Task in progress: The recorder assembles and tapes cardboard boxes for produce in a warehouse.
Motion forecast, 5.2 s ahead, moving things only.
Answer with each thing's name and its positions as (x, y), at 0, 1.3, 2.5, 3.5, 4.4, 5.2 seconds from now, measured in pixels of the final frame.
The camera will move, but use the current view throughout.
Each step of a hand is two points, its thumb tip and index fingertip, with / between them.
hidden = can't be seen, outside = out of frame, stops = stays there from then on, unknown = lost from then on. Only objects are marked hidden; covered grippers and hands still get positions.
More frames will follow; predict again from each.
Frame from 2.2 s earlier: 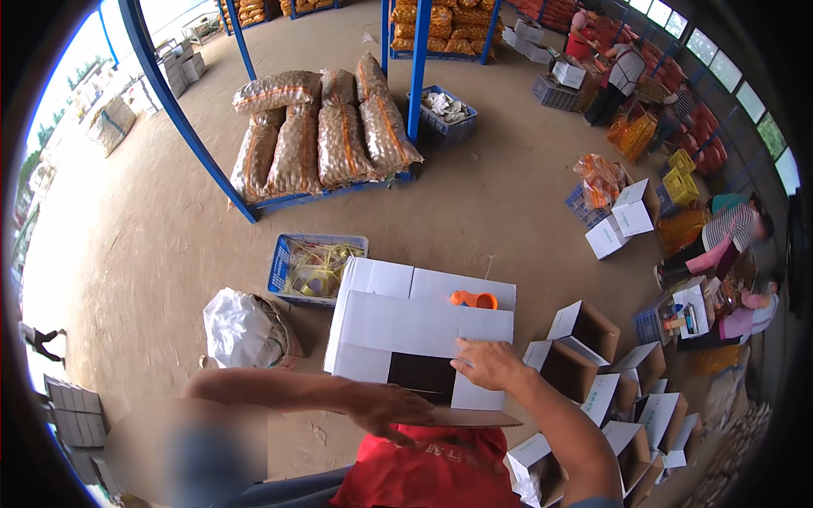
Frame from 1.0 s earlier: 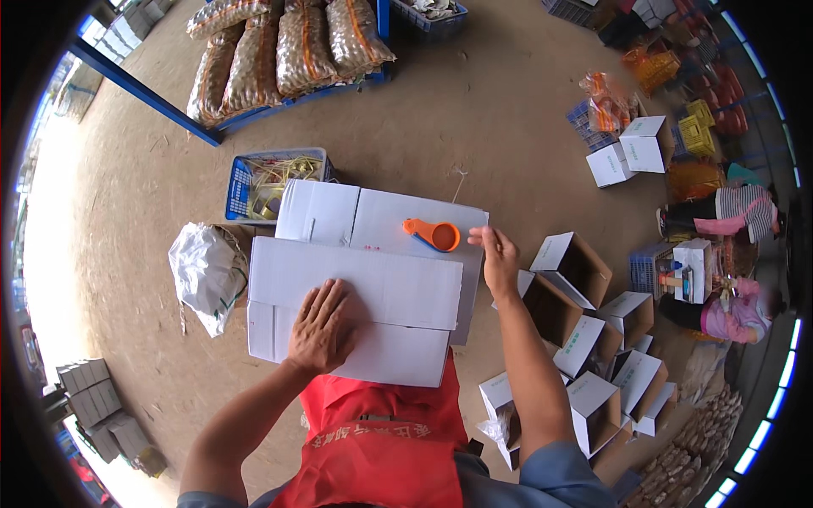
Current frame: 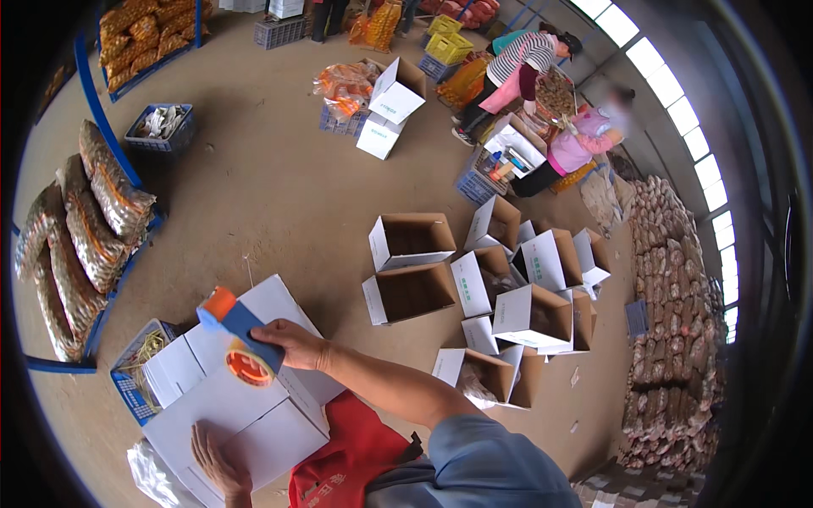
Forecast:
orange and blue tape dispenser: (241, 337) (243, 438) (205, 467) (211, 470) (202, 459) (202, 457)
left hand: (229, 450)/(206, 430) (228, 462)/(206, 440) (208, 475)/(200, 457) (204, 466)/(218, 464) (166, 478)/(176, 477) (206, 464)/(206, 460)
right hand: (254, 326)/(249, 345) (256, 452)/(268, 444) (210, 456)/(239, 445) (220, 463)/(236, 446) (206, 448)/(241, 434) (207, 447)/(241, 433)

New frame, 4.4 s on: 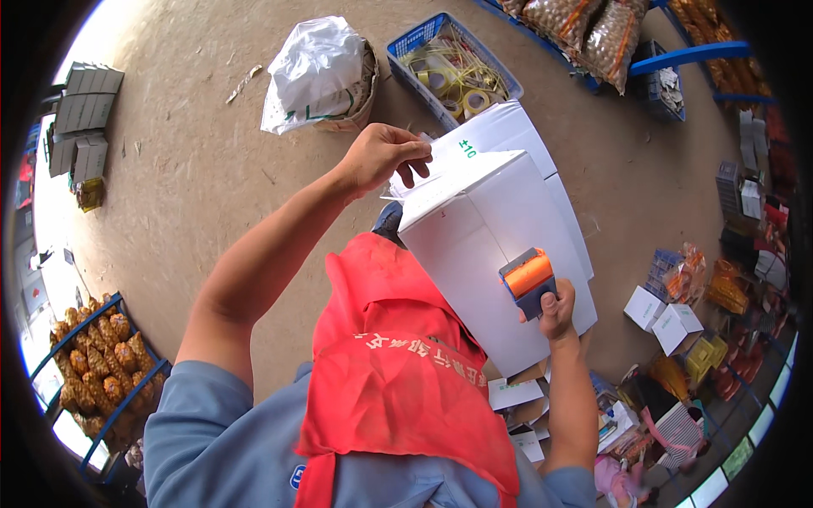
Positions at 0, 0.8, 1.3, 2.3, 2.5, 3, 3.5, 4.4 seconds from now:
white cardboard potato box: (495, 254) (497, 251) (497, 250) (495, 258) (492, 257) (492, 256) (483, 252) (482, 239)
orange and blue tape dispenser: (530, 282) (531, 282) (523, 279) (536, 312) (540, 328) (556, 353) (561, 367) (538, 339)
left hand: (427, 146)/(428, 161) (428, 191)/(424, 183) (448, 199)/(463, 178) (477, 298)/(512, 260) (474, 297)/(507, 260) (472, 286)/(512, 257) (485, 304)/(522, 282) (481, 302)/(517, 280)
right hand: (547, 296)/(525, 301) (544, 292)/(525, 300) (537, 288)/(522, 296) (537, 318)/(540, 336) (542, 339)/(547, 352) (556, 362)/(558, 372) (563, 376)/(559, 382) (540, 346)/(535, 348)

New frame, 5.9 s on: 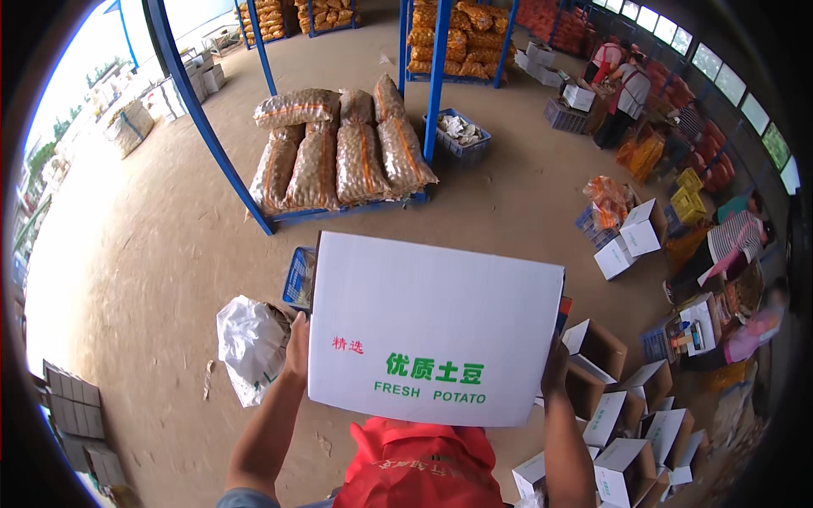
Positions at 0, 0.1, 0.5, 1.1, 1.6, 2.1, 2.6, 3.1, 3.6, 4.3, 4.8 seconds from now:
white cardboard potato box: (434, 330) (429, 339) (410, 357) (487, 356) (615, 370) (614, 378) stops
white cardboard potato box: (443, 298) (443, 298) (443, 298) (443, 298) (443, 298) (443, 298) (439, 345) (435, 359) (421, 368) (468, 371) (503, 381)
orange and blue tape dispenser: (563, 315) (537, 334) (507, 364) (547, 445) (536, 495) (521, 503) (542, 486) (545, 456) (504, 328) (483, 313) (495, 324)
left hand: (305, 322)/(325, 319) (322, 327)/(344, 326) (338, 359)/(337, 359) (421, 361)/(417, 361) (597, 353)/(588, 350) (457, 389)/(454, 382) (434, 415)/(435, 377) (432, 414)/(445, 398) (377, 409)/(390, 408) (439, 379)/(454, 376) (424, 361)/(433, 354)
right hand: (550, 337)/(533, 334) (533, 348)/(518, 350) (504, 376)/(504, 389) (568, 445)/(549, 445) (558, 491)/(538, 491) (539, 492)/(522, 498) (546, 480)/(532, 487) (548, 454)/(532, 452) (504, 332)/(513, 337) (517, 319)/(518, 318) (425, 418)/(408, 401)

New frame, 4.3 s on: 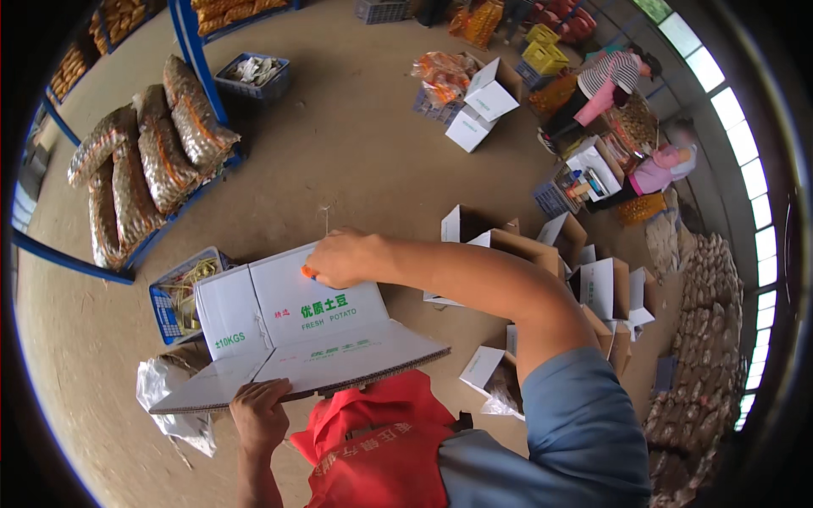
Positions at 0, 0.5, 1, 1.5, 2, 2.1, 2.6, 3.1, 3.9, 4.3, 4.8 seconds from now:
white cardboard potato box: (299, 368) (365, 337) (286, 370) (205, 399) (265, 386) (261, 382) (274, 377) (290, 369) (276, 360) (270, 352) (295, 337)
orange and blue tape dispenser: (310, 272) (329, 273) stops
left hand: (270, 396)/(281, 387) (260, 371)/(266, 358) (273, 412)/(278, 399) (290, 408)/(295, 394) (298, 404)/(306, 385) (291, 398)/(297, 376) (308, 419)/(305, 390) (294, 446)/(297, 436) (337, 444)/(338, 426) (196, 397)/(179, 374) (254, 397)/(233, 353)
right hand: (328, 279)/(332, 274) (249, 471)/(229, 458) (238, 500)/(219, 490) (281, 464)/(263, 450) (343, 390)/(343, 366) (343, 379)/(344, 359) (333, 359)/(331, 333) (313, 320)/(333, 305) (226, 310)/(239, 297) (233, 307)/(247, 293) (239, 305)/(254, 289)

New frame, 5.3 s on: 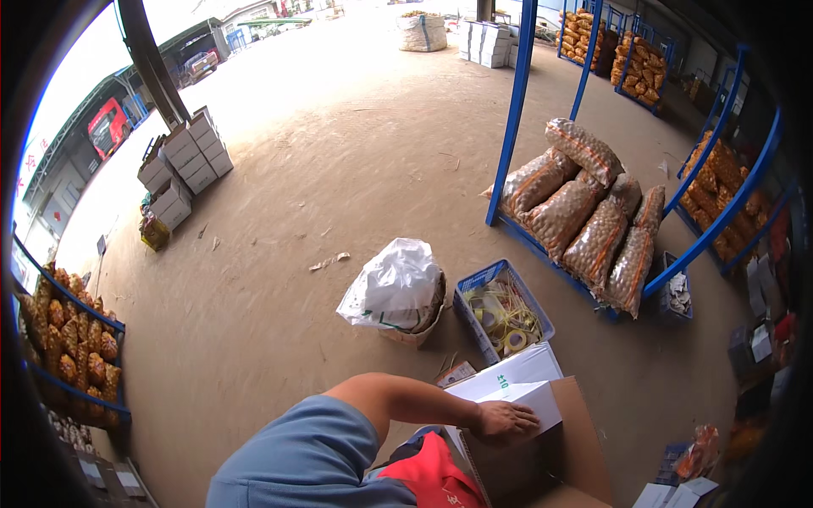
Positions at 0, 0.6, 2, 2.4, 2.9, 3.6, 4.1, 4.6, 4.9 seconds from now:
white cardboard potato box: (533, 451) (518, 460) (502, 457) (511, 460) (509, 456) (500, 456) (501, 463) (505, 458) (504, 452)
orange and blue tape dispenser: (570, 465) (570, 465) (570, 465) (570, 465) (570, 465) (570, 465) (563, 459) (606, 493) (573, 486)
left hand: (506, 448)/(531, 435) (490, 446)/(524, 432) (488, 475)/(508, 485) (465, 496)/(479, 491) (519, 438)/(540, 427) (508, 469)/(542, 449) (508, 472)/(537, 452) (517, 476)/(546, 454) (519, 474)/(547, 458)
right hand: outside outside/(531, 501) (531, 490)/(546, 483) (536, 488)/(541, 486) (520, 497)/(541, 483) (587, 497)/(576, 492) (552, 462)/(553, 469) outside/(597, 501) (582, 501)/(562, 498)

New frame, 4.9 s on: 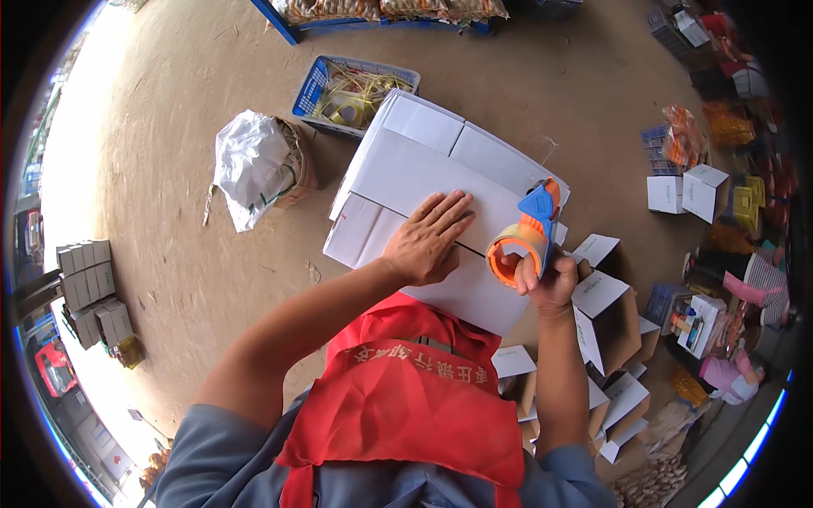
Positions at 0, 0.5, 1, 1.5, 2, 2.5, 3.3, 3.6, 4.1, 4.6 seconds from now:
white cardboard potato box: (432, 231) (444, 227) (451, 225) (433, 226) (433, 226) (433, 226) (433, 226) (433, 226) (429, 226) (439, 223)
orange and blue tape dispenser: (526, 236) (483, 247) (472, 239) (436, 230) (434, 234) (439, 240) (433, 232) stops
left hand: (453, 253)/(470, 214) (421, 228)/(438, 210) (374, 194)/(360, 172) (379, 203)/(387, 197) (401, 213)/(412, 229) (402, 223)/(413, 236) (327, 186)/(334, 199) (338, 183)/(344, 197) (361, 190)/(362, 206) (356, 205)/(353, 197)
right hand: (557, 251)/(525, 258) (490, 260)/(486, 253) (485, 251)/(483, 246) (449, 245)/(455, 238) (449, 248)/(454, 241) (465, 239)/(458, 242) (463, 239)/(464, 240) (451, 238)/(466, 243) stops

